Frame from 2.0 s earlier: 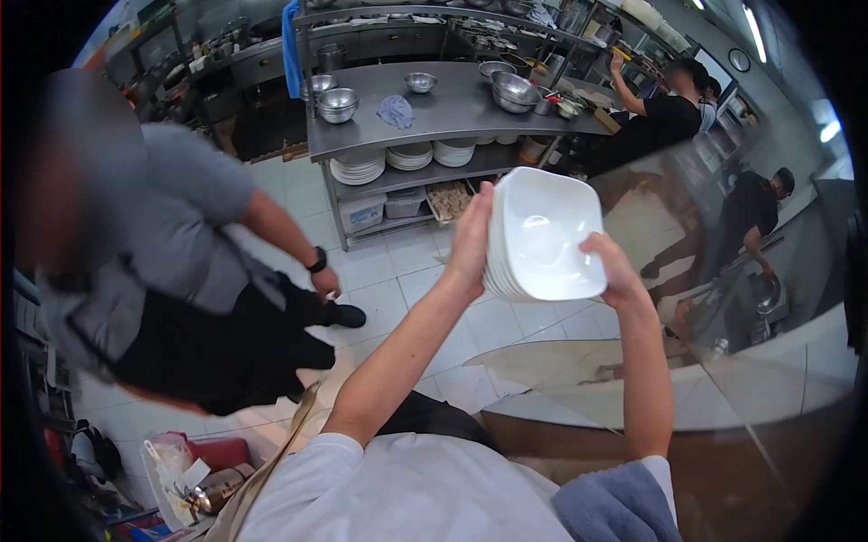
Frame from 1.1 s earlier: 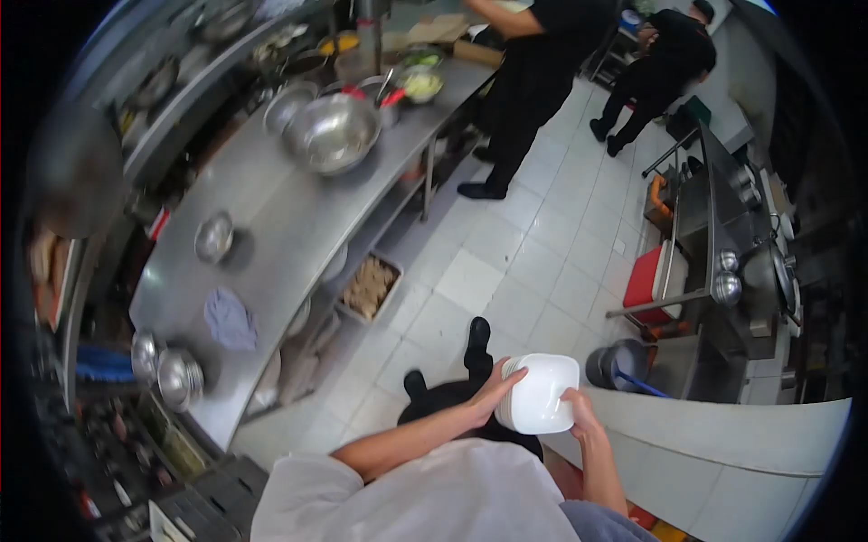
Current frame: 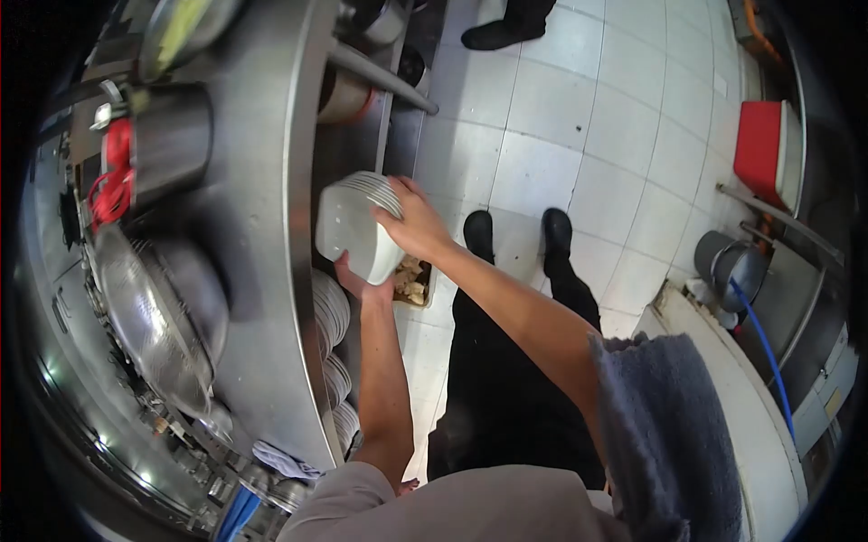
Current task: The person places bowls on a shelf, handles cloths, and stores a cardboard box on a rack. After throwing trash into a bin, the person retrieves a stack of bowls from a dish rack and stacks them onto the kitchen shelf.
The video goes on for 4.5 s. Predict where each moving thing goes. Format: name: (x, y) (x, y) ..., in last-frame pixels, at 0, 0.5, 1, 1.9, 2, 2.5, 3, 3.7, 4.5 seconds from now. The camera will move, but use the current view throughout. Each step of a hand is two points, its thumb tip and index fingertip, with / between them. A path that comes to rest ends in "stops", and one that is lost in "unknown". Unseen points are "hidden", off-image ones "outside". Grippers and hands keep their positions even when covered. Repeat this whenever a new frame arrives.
stack of white square bowls: (361, 225) (325, 175) (326, 157) (326, 157) (326, 157) (326, 157) hidden hidden hidden
left hand: (347, 248)/(357, 224) (302, 198)/(306, 186) (430, 247)/(437, 246) (648, 30)/(631, 48) (678, 3)/(663, 16) unknown
right hand: (383, 208)/(396, 175) (436, 195)/(437, 196) (627, 283)/(618, 287) unknown

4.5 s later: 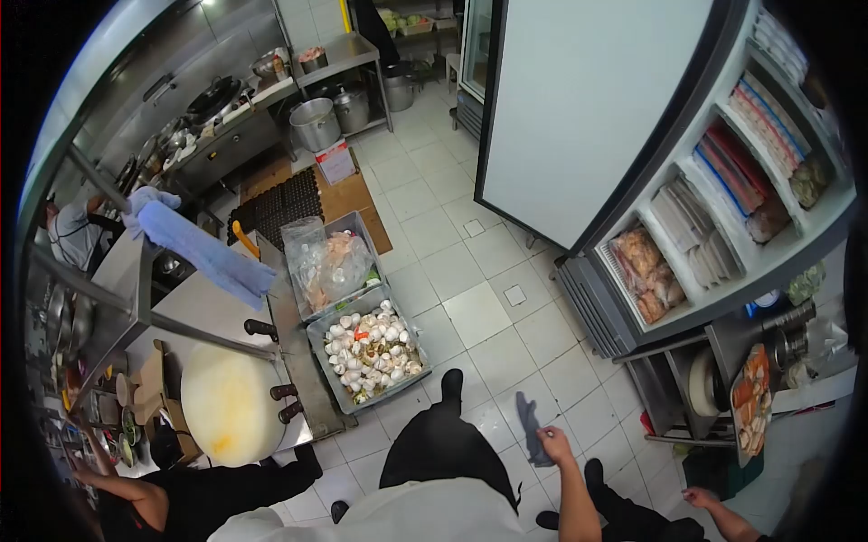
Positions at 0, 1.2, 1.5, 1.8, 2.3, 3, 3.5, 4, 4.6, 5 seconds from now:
grey towel: (533, 430) (557, 402) (556, 399) (558, 391) (561, 384) (549, 365) (564, 374) (574, 350) (432, 194) (402, 110)
left hand: (367, 493)/(368, 491) (376, 451)/(379, 445) (383, 435)/(389, 426) (387, 423)/(396, 409) (389, 441)/(392, 433) (408, 421)/(414, 408) (387, 419)/(382, 398) (431, 334)/(433, 341) (433, 197)/(436, 185) (398, 109)/(396, 114)
right hand: (541, 428)/(544, 430) (554, 379)/(554, 386) (553, 378)/(553, 385) (556, 371)/(556, 378) (559, 366)/(559, 373) (561, 357)/(561, 365) (565, 356)/(564, 364) (578, 330)/(576, 331) (427, 176)/(424, 176) (421, 95)/(421, 94)

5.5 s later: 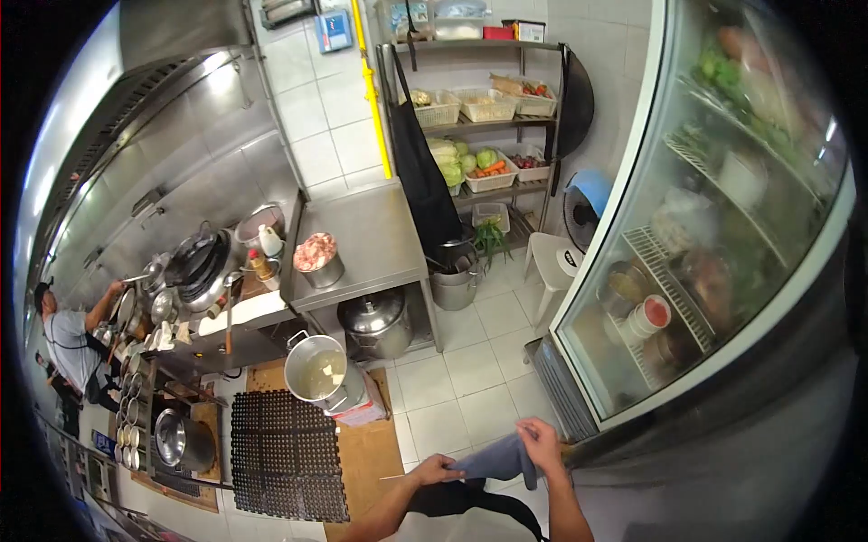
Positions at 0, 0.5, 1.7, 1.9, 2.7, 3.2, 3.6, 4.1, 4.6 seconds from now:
grey towel: (496, 462) (480, 329) (530, 213) (541, 194) (569, 212) (602, 210) (607, 210) (587, 236) (577, 252)
light blue cloth: (589, 188) (589, 188) (616, 228) (525, 270) stops
left hand: (465, 470)/(460, 470) (464, 306)/(462, 315) (539, 174)/(536, 182) (545, 160)/(541, 165) (556, 166)/(558, 164) (588, 157)/(585, 155) (601, 161)/(595, 150) (597, 181)/(592, 185) (539, 230)/(540, 234)
right hand: (522, 426)/(520, 421) (511, 275)/(510, 274) (575, 118)/(564, 119) (551, 137)/(551, 131) (612, 184)/(615, 185) (646, 188)/(649, 192) (642, 195)/(654, 192) (624, 214)/(632, 222) (571, 270)/(568, 278)

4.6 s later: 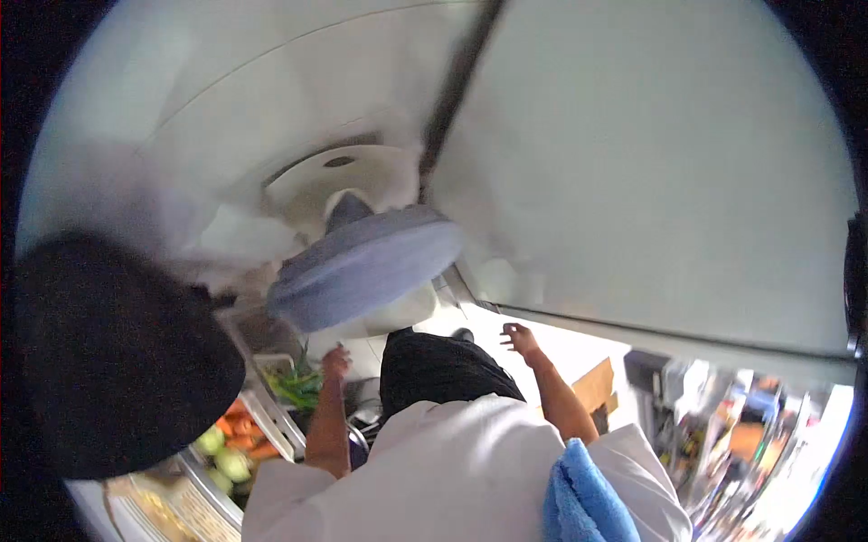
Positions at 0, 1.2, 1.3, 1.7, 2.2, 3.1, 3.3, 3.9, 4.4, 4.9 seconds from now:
light blue cloth: (586, 497) (653, 408) (657, 386) (693, 365) (707, 363) (723, 266) (735, 268) (748, 282) (755, 291) (761, 359)
left hand: (339, 341)/(341, 336) (638, 399)/(629, 396) (647, 376)/(638, 375) (700, 348)/(696, 346) (708, 350)/(704, 350) (720, 269)/(719, 265) (732, 269)/(731, 266) (747, 273)/(744, 271) (752, 299)/(749, 292) (761, 354)/(758, 352)
right hand: (507, 323)/(506, 322) (667, 415)/(661, 401) (667, 392)/(658, 384) (681, 392)/(674, 387) (673, 384)/(668, 384) (719, 330)/(716, 329) (723, 323)/(720, 321) (755, 328)/(752, 327) (744, 339)/(742, 338) (741, 363)/(739, 361)

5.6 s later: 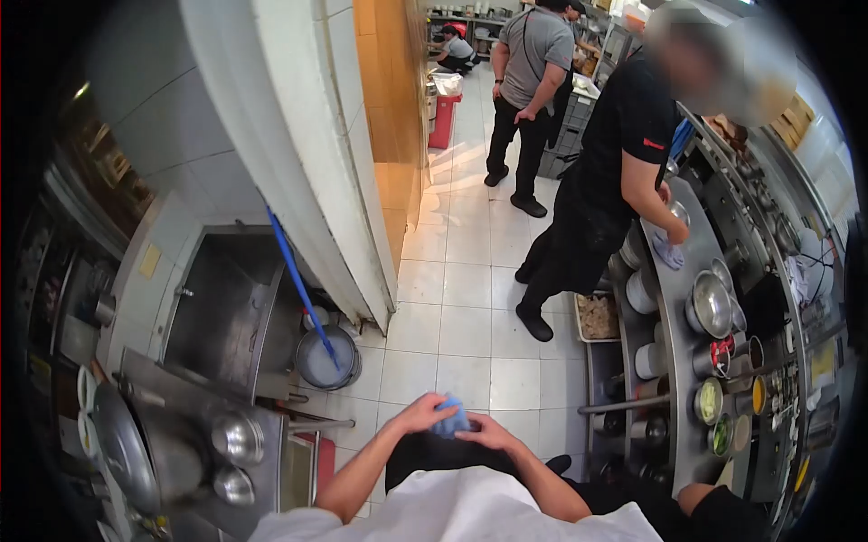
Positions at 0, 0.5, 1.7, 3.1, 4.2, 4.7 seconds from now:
light blue cloth: (450, 416) (496, 319) (374, 88) hidden (323, 207) (323, 207)
left hand: (460, 408)/(456, 412) (525, 230)/(524, 232) (366, 47)/(367, 48) (254, 125)/(257, 128) (243, 136)/(244, 140) (251, 136)/(252, 139)
right hand: (462, 428)/(457, 417) (520, 259)/(513, 262) (387, 31)/(379, 31) (320, 113)/(319, 116) (273, 139)/(272, 144) (282, 129)/(281, 133)

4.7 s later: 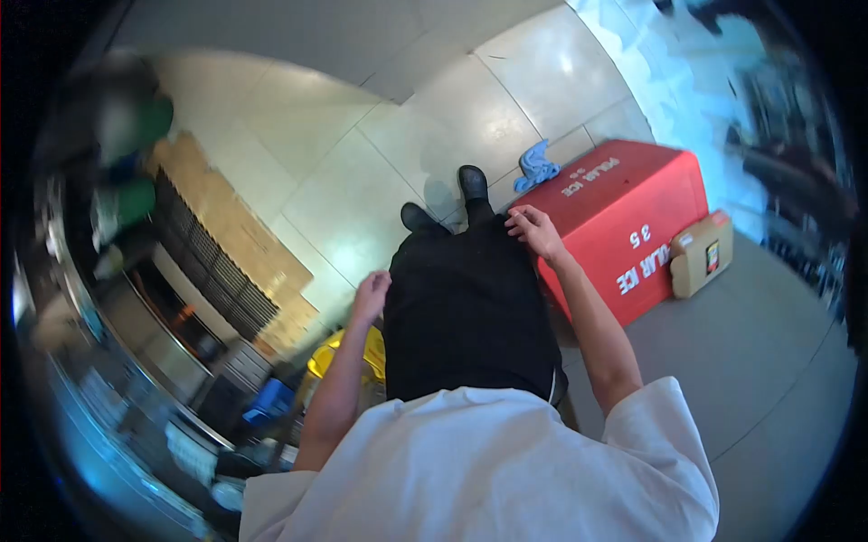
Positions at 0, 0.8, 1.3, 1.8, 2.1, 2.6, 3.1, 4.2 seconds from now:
light blue cloth: (536, 165) (537, 170) (449, 222) (421, 272) (467, 270) (644, 263) (573, 267) (559, 502)
flat cardboard box with sticker: (701, 253) (701, 253) (701, 253) (701, 253) (706, 256) (616, 285) (585, 293) (531, 509)
left hand: (388, 272)/(390, 270) (437, 238)/(434, 213) (456, 245)/(453, 222) (416, 286)/(407, 272) (453, 285)/(443, 274) (627, 274)/(643, 262) (572, 271)/(566, 257) (554, 504)/(541, 499)
right hand: (517, 208)/(511, 210) (529, 173)/(529, 175) (475, 236)/(472, 241) (700, 270)/(682, 272) (685, 272)/(678, 273) (592, 328)/(584, 325) (578, 321)/(574, 311) (521, 505)/(515, 495)

